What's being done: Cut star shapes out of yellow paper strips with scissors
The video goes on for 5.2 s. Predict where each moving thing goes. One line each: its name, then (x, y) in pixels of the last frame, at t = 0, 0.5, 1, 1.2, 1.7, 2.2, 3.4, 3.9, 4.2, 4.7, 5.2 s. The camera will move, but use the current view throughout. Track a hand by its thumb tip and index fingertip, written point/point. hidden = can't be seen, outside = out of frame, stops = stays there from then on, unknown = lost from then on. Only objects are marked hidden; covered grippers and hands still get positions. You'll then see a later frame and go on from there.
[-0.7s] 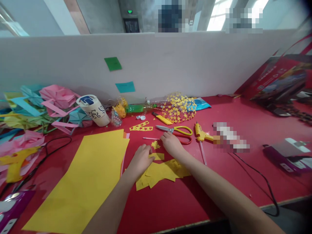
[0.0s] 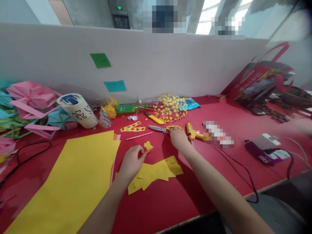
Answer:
scissors with red and yellow handles: (167, 130) (167, 129) (160, 139) (159, 141) (158, 154) (155, 161) stops
yellow paper strip: (147, 150) (141, 153) (147, 160) (150, 162) (135, 157) (131, 159) (130, 160) (130, 160) (130, 160) (132, 159) (140, 156)
left hand: (145, 154)/(143, 156) (145, 151)/(145, 151) (154, 150)/(152, 152) (155, 153)/(154, 156) (135, 146)/(136, 150) (133, 145)/(131, 154) (132, 145)/(131, 153) (132, 145)/(129, 155) (132, 145)/(129, 155) (130, 145)/(128, 156) (132, 146)/(132, 157)
right hand: (167, 136)/(168, 131) (172, 136)/(172, 132) (155, 149)/(160, 151) (156, 152)/(159, 153) (154, 164)/(159, 163) (150, 168)/(160, 170) (148, 165)/(160, 171) (148, 165)/(160, 170) (148, 165)/(160, 170) (149, 167)/(160, 171) (148, 165)/(158, 173)

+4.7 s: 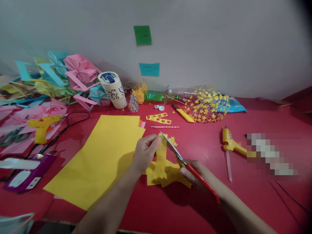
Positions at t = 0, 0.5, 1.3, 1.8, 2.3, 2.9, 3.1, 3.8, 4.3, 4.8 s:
scissors with red and yellow handles: (183, 162) (183, 163) (183, 162) (184, 161) (184, 161) (183, 161) (185, 154) (184, 159) (181, 162) (181, 162)
yellow paper strip: (161, 155) (170, 154) (170, 152) (156, 153) (157, 144) (156, 144) (157, 140) (148, 134) (141, 139) (141, 139)
left hand: (161, 138)/(157, 150) (163, 140)/(161, 152) (163, 139)/(162, 150) (160, 136)/(158, 144) (160, 135)/(161, 139) (160, 136)/(160, 140) (154, 131)/(153, 129) (159, 134)/(161, 146) (156, 136)/(158, 143) (156, 136)/(159, 142)
right hand: (179, 169)/(188, 176) (179, 168)/(186, 179) (178, 167)/(187, 177) (180, 166)/(189, 176) (179, 167)/(189, 176) (178, 168)/(190, 176) (184, 159)/(189, 174) (179, 165)/(187, 176) (179, 168)/(186, 179) unknown

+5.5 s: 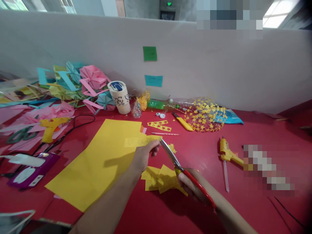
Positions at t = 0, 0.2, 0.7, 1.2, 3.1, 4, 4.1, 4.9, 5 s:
yellow paper strip: (142, 141) (142, 141) (142, 139) (143, 139) (156, 152) (149, 137) (151, 131) (152, 123) (152, 123)
left hand: (157, 141)/(159, 147) (157, 141)/(159, 147) (156, 141)/(157, 148) (157, 141)/(158, 148) (170, 140)/(173, 147) (163, 136)/(166, 142) (162, 135)/(164, 141) (160, 136)/(160, 141) (160, 137)/(160, 140)
right hand: (175, 173)/(183, 185) (174, 174)/(182, 186) (174, 171)/(184, 184) (175, 171)/(185, 184) (182, 169)/(180, 185) (183, 167)/(187, 184) unknown

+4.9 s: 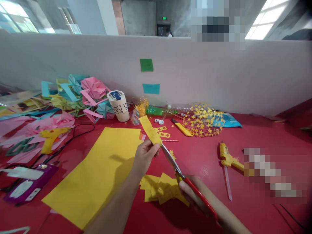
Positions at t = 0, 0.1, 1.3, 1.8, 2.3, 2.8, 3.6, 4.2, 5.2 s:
yellow paper strip: (150, 131) (150, 131) (154, 131) (154, 131) (146, 134) (145, 140) (145, 141) (156, 129) (161, 131)
left hand: (158, 144)/(158, 148) (158, 144)/(158, 148) (158, 146)/(158, 149) (157, 146)/(157, 150) (158, 146)/(158, 151) (160, 147)/(160, 157) (160, 146)/(161, 157) (156, 143)/(157, 148) (158, 145)/(157, 150)

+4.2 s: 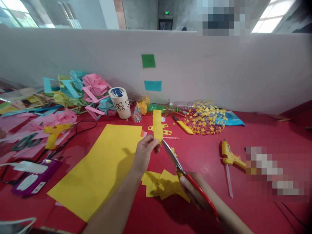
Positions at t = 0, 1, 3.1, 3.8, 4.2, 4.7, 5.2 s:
yellow paper strip: (157, 126) (163, 128) (171, 134) (165, 128) (164, 128) (164, 128) (169, 131)
left hand: (157, 139)/(159, 145) (160, 141)/(159, 147) (158, 143)/(156, 149) (161, 143)/(158, 150) (161, 143)/(159, 152) (161, 144)/(159, 151) (158, 141)/(157, 147)

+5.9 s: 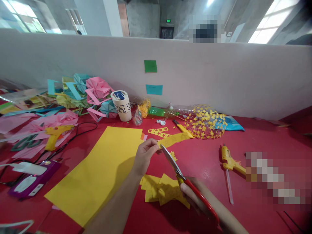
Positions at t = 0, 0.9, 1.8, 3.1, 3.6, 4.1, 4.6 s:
yellow paper strip: (174, 139) (177, 144) (179, 156) (176, 163) (173, 164) (174, 164) (176, 142)

